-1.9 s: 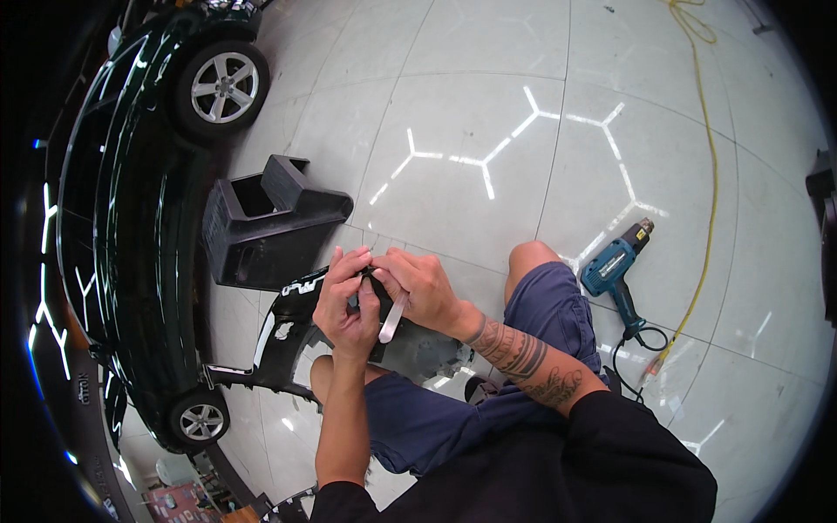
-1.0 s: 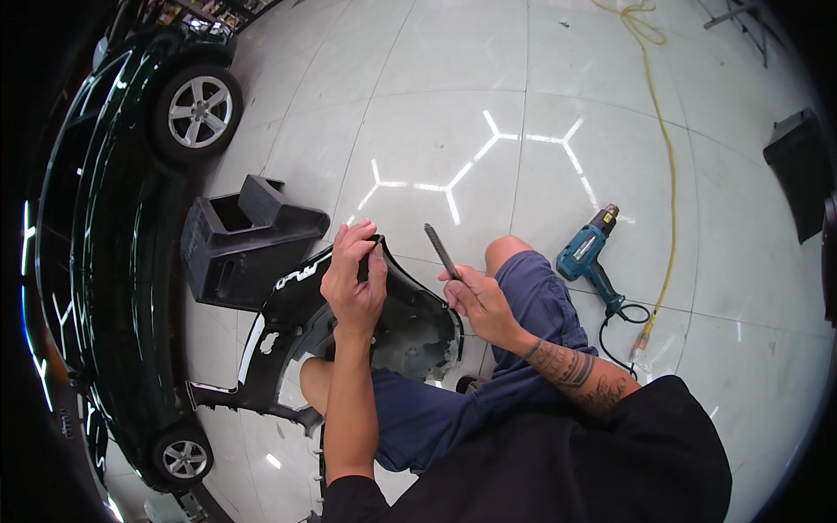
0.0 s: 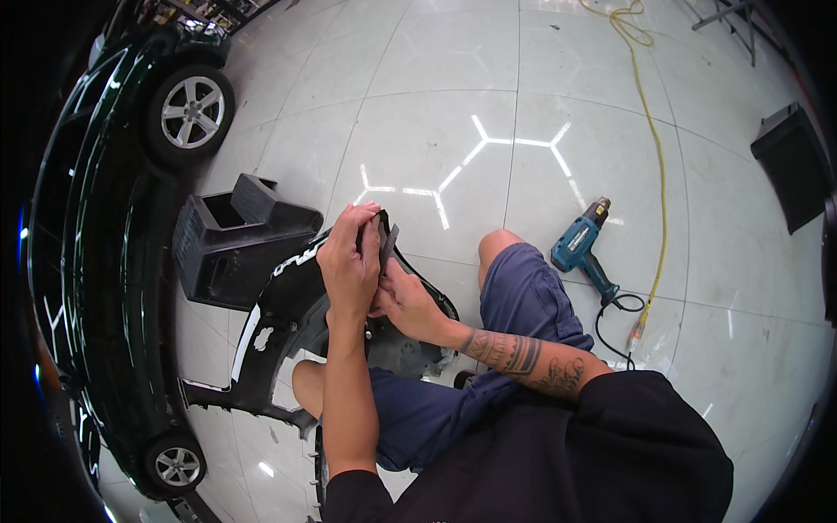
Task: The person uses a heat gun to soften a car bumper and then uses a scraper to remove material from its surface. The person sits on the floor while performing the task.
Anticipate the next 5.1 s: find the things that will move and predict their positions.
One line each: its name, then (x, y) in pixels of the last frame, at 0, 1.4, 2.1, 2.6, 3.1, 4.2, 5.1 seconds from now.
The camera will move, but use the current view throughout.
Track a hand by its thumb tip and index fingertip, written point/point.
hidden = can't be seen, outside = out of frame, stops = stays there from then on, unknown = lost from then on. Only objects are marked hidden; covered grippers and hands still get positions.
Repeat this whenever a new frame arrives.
slim metal utility knife: (388, 252) hidden (359, 250) (446, 232) (422, 194) (430, 250) (443, 247)
black car bumper: (298, 327) (297, 325) (296, 319) (298, 322) (300, 309) (285, 312) (285, 316)
left hand: (368, 221)/(369, 213) (370, 225)/(371, 220) (369, 228)/(370, 221) (377, 226)/(370, 231) (389, 250)/(386, 250) (382, 240)/(379, 218) (383, 249)/(381, 227)
right hand: (372, 284)/(372, 275) (359, 288)/(362, 262) (343, 310)/(340, 296) (427, 250)/(420, 250) (387, 223)/(376, 232) (396, 238)/(399, 228) (397, 246)/(402, 242)

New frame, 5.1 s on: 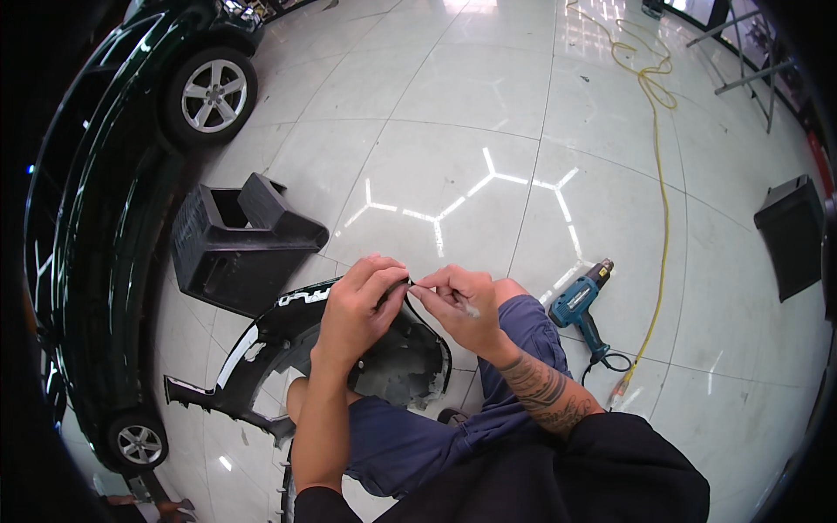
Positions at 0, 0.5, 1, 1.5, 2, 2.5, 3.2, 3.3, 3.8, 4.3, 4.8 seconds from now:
teal heat gun: (575, 302) (575, 302) (575, 302) (575, 302) (575, 302) (586, 301) (458, 434) (445, 436) (427, 436) (428, 433) (553, 353)
slim metal utility knife: (467, 307) (482, 247) (470, 289) (487, 233) (533, 253) stops
black car bumper: (293, 343) (290, 334) (290, 333) (277, 338) (326, 350) (273, 354) (293, 352) (289, 354) (277, 356) (275, 355) (292, 344)
left hand: (401, 291)/(404, 271) (402, 277)/(399, 267) (402, 283)/(406, 266) (390, 274)/(401, 259) (395, 281)/(396, 274) (405, 276)/(407, 266) (370, 276)/(385, 237) (357, 272)/(377, 236) (354, 263)/(371, 242) (356, 264)/(370, 243) (418, 265)/(408, 252)
right hand: (414, 290)/(420, 287) (420, 272)/(428, 272) (415, 285)/(421, 277) (469, 248)/(471, 248) (579, 307)/(592, 287) (587, 337)/(594, 322) (501, 474)/(501, 415) (491, 475)/(491, 418) (475, 476)/(474, 419) (472, 476)/(473, 419) (575, 401)/(578, 359)

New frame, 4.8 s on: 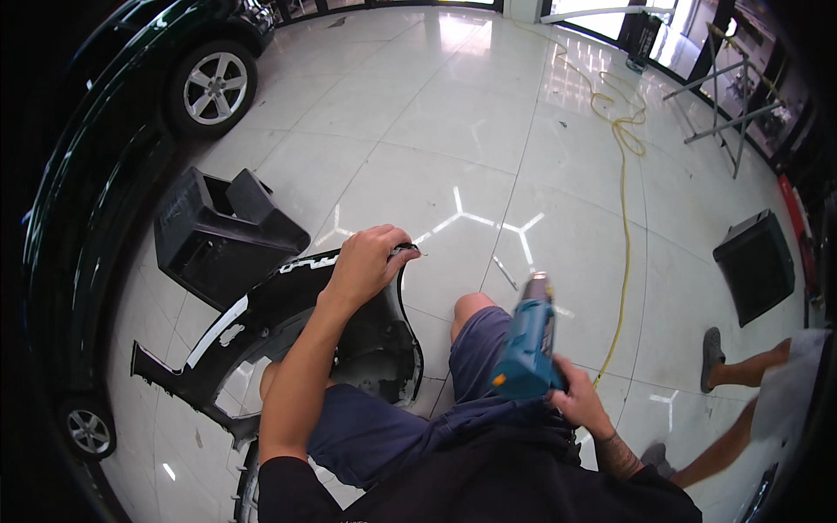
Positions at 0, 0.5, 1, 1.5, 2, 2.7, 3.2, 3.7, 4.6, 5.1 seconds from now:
teal heat gun: (528, 346) (559, 319) (561, 308) stops
black car bumper: (285, 322) (292, 320) (285, 322) (267, 329) (301, 323) (286, 321) (292, 320) stops
left hand: (414, 258)/(405, 247) (397, 261)/(398, 228) (400, 269)/(402, 247) (407, 266)/(405, 244) (400, 252)/(399, 247) (388, 243)/(385, 239) (393, 264)/(391, 255) (401, 259)/(395, 259) (430, 268)/(398, 272) (413, 270)/(405, 269)
right hand: (549, 395)/(549, 358) (558, 346)/(569, 334) (416, 267)/(427, 241) (413, 254)/(419, 249) (415, 259)/(419, 252) (412, 269)/(418, 264) (411, 267)/(419, 262) (405, 269)/(409, 267) (422, 246)/(407, 249) (419, 253)/(410, 251)

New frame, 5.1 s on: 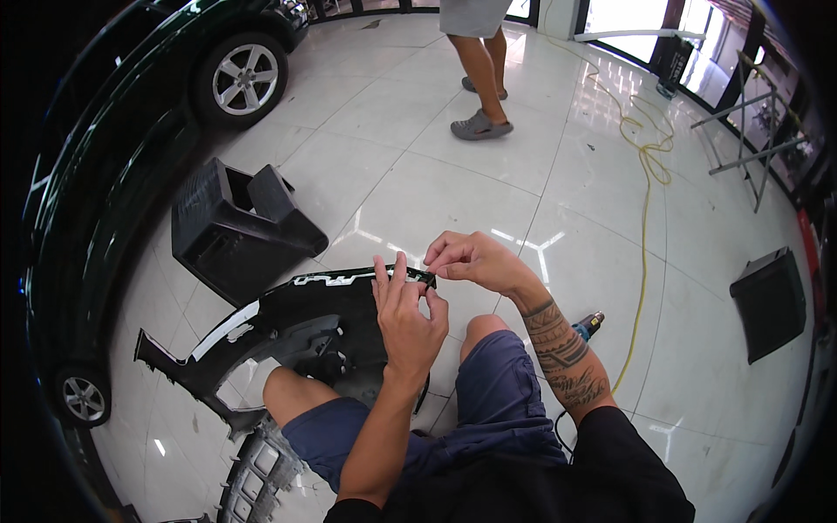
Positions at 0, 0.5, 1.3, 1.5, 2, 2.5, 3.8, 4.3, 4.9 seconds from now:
slim metal utility knife: (520, 296) (520, 296) (520, 296) (520, 296) (520, 296) (520, 296) (520, 296) (524, 292) (481, 339)
left hand: (430, 293)/(422, 290) (421, 292)/(418, 287) (422, 296)/(419, 285) (420, 300)/(418, 288) (409, 303)/(407, 302) (399, 304)/(400, 275) (424, 284)/(418, 273) (423, 289)/(423, 274) (477, 342)/(475, 339)
right hand: (438, 276)/(429, 273) (436, 276)/(430, 272) (437, 279)/(435, 277) (437, 278)/(434, 276) (433, 282)/(435, 275) (424, 287)/(433, 277) (525, 299)/(528, 295) (527, 308)/(525, 308) (462, 366)/(457, 376)

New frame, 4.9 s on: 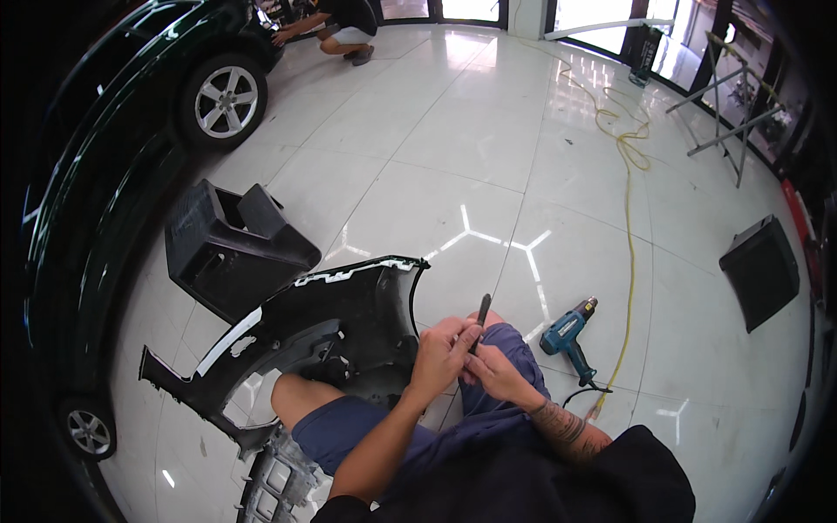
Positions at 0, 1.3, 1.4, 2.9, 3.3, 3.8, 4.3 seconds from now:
slim metal utility knife: (480, 322) (407, 295) (408, 292) (411, 284) stops
black car bumper: (311, 329) (291, 340) (291, 338) (294, 334) stops
left hand: (477, 328)/(474, 327) (407, 303)/(400, 294) (407, 301)/(400, 292) (409, 295)/(401, 289) (408, 297)/(398, 291) stops
right hand: (464, 354)/(460, 366) (381, 311)/(372, 310) (382, 310)/(373, 309) (386, 308)/(377, 310) (386, 306)/(375, 310) (386, 309)/(371, 310) (379, 314)/(367, 313)

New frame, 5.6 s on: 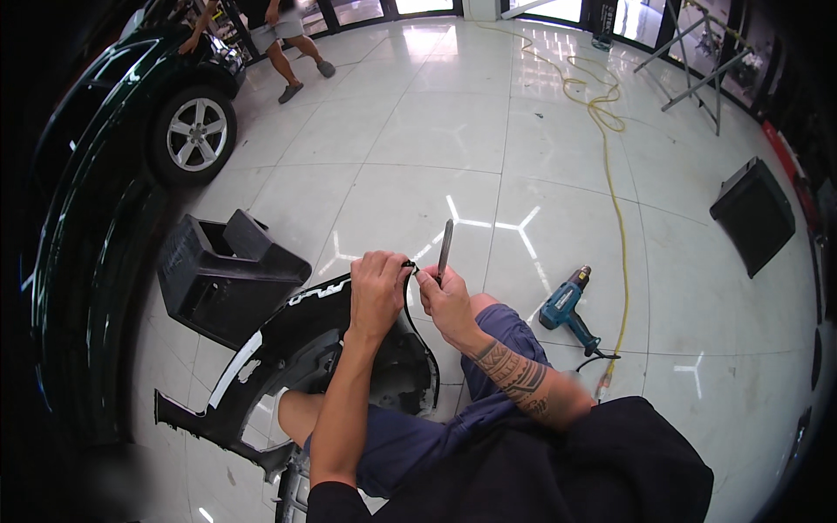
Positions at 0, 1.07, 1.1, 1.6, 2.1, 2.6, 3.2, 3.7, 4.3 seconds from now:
slim metal utility knife: (445, 252) (457, 244) (456, 244) (441, 286) (428, 310) (425, 311) (421, 309) (419, 308) (412, 309)
left hand: (405, 269)/(402, 258) (399, 265)/(402, 259) (400, 264)/(402, 259) (396, 257)/(394, 255) (396, 257)/(395, 254) (396, 256)/(394, 253) (394, 254)/(393, 251) (393, 256)/(393, 252) (385, 260)/(386, 253)
right hand: (417, 276)/(419, 282) (476, 259)/(465, 263) (474, 260)/(464, 266) (446, 299)/(440, 305) (428, 317)/(422, 316) (425, 318)/(419, 314) (420, 315)/(415, 313) (418, 315)/(415, 314) (412, 316)/(406, 314)

